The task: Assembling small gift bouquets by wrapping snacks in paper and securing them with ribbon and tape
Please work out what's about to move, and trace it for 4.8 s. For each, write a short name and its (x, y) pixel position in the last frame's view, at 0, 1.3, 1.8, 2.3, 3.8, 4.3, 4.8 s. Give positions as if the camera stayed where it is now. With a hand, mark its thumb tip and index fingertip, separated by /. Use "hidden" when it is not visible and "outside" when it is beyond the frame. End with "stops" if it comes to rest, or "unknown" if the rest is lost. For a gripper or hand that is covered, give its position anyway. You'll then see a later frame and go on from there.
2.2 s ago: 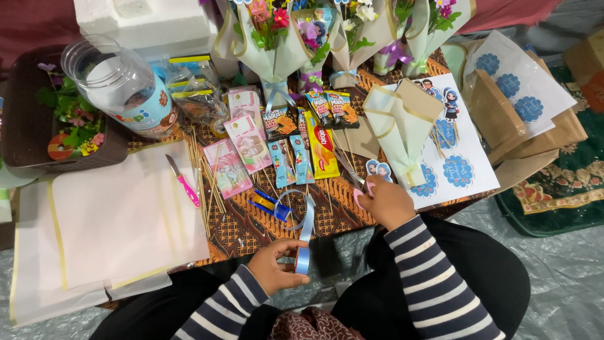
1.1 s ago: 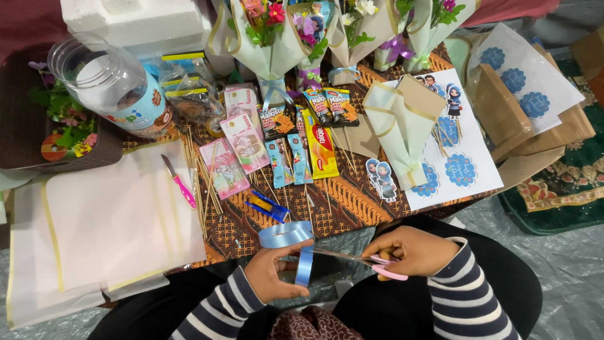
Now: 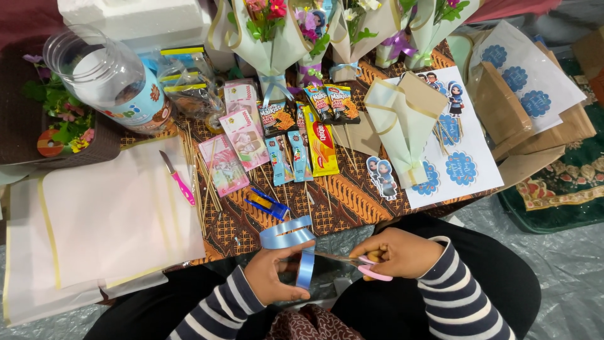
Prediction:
pink-handled scissors: (354, 262) (349, 198) stops
blue ribbon roll with orange core: (305, 269) (249, 220) (171, 161) stops
strip of light blue ribbon: (286, 232) (309, 178) (313, 190) (365, 163) (317, 200) (334, 199) (338, 200)
left hand: (311, 296)/(315, 242) (254, 233)/(253, 198) (286, 186)/(254, 133) (297, 211)/(297, 221) (313, 230)/(299, 209) (317, 241)/(309, 219) (320, 245)/(326, 234)
right hand: (363, 271)/(347, 261) (347, 181)/(332, 195) (336, 208)/(328, 217) (424, 157)/(410, 146) (319, 188)/(321, 184) (349, 167)/(340, 165) (351, 167)/(348, 161)

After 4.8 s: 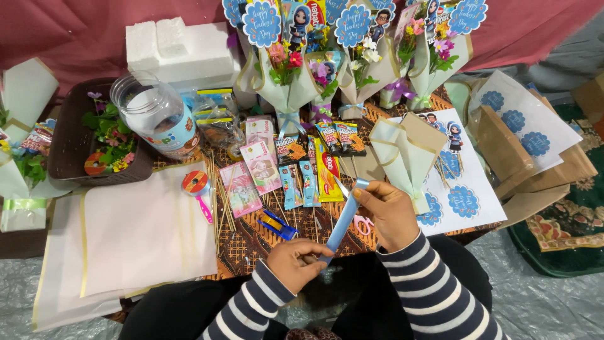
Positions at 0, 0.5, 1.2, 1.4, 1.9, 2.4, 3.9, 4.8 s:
strip of light blue ribbon: (343, 222) (339, 224) (338, 222) (337, 223) (335, 223) (338, 223) (344, 230) (337, 237)
left hand: (325, 264)/(331, 254) (326, 259)/(321, 245) (330, 260)/(324, 248) (330, 259)/(324, 248) (330, 261)/(324, 248) (331, 262)/(324, 257) (339, 266)/(348, 250) (331, 269)/(344, 250)
right hand: (355, 192)/(353, 186) (356, 194)/(363, 171) (353, 179)/(348, 177) (354, 179)/(348, 179) (351, 180)/(344, 179) (352, 178)/(346, 182) (356, 183)/(349, 183) (341, 188)/(336, 189)

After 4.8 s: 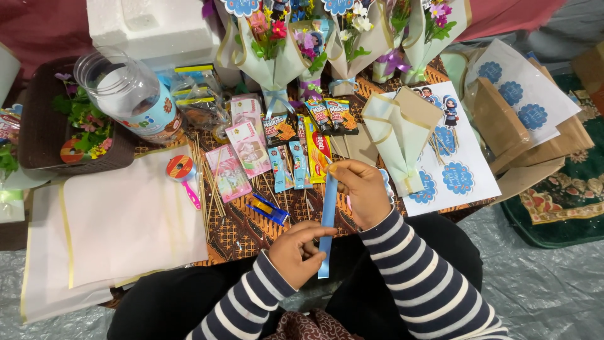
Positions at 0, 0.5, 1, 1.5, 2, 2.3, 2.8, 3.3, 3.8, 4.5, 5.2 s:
pink-handled scissors: (344, 194) (344, 194) (344, 194) (345, 183) (352, 192) (339, 261) (302, 275) (299, 274) (301, 272) stops
strip of light blue ribbon: (328, 219) (325, 225) (326, 225) (263, 189) (241, 191) (235, 190) (229, 189) (240, 191) stops
left hand: (322, 251)/(336, 231) (322, 262)/(334, 217) (322, 264)/(333, 217) (279, 227)/(262, 176) (263, 228)/(237, 178) (259, 220)/(229, 175) (255, 220)/(221, 174) (265, 222)/(236, 176) stops
right hand: (332, 169)/(327, 169) (326, 174)/(323, 177) (335, 166)/(328, 166) (357, 203)/(364, 195) (362, 213)/(366, 196) (338, 271)/(329, 242) (313, 288)/(302, 271) (309, 291)/(298, 267) (310, 288)/(301, 263) stops

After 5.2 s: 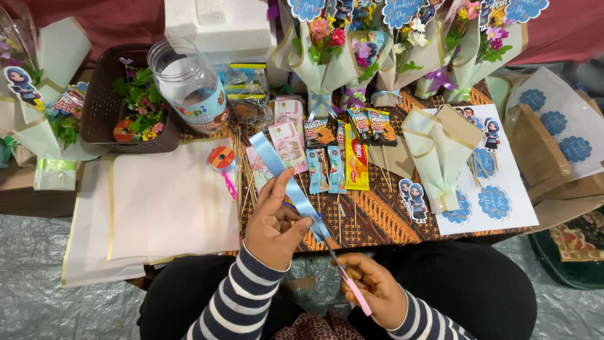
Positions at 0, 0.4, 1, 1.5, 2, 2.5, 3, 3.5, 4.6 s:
strip of light blue ribbon: (290, 185) (289, 185) (290, 187) (288, 185) (287, 185) (285, 184) (294, 190) (293, 191) (302, 199)
left hand: (309, 218)/(290, 171) (303, 218)/(287, 171) (297, 214)/(288, 170) (297, 210)/(287, 171) (297, 213)/(285, 172) (295, 212)/(287, 171) (301, 220)/(292, 177) (300, 218)/(292, 176) (310, 226)/(304, 183)

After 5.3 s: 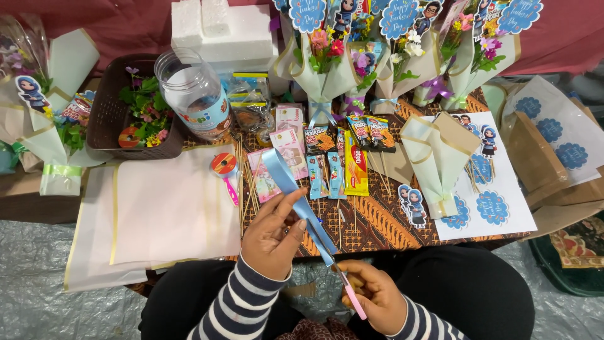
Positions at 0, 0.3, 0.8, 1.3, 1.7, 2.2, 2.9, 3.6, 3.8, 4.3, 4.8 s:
strip of light blue ribbon: (298, 202) (296, 203) (302, 209) (301, 210) (307, 213) (308, 214) (312, 215) (307, 220) (306, 219) (306, 227) (306, 227)
left hand: (302, 222)/(300, 191) (300, 224)/(294, 191) (305, 231)/(301, 194) (304, 229)/(298, 192) (310, 233)/(307, 197) (311, 233)/(308, 198) (314, 238)/(313, 200) (296, 218)/(267, 179) (297, 218)/(275, 183) (292, 220)/(280, 203) (292, 220)/(278, 212)

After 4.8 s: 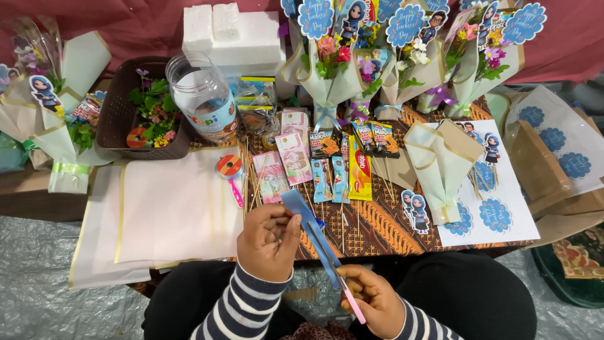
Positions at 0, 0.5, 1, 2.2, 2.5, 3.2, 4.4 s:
left hand: (297, 221)/(284, 213) (300, 221)/(296, 210) (303, 222)/(299, 209) (310, 227)/(306, 214) (309, 226)/(305, 214) (308, 222)/(307, 214) (312, 226)/(314, 233)

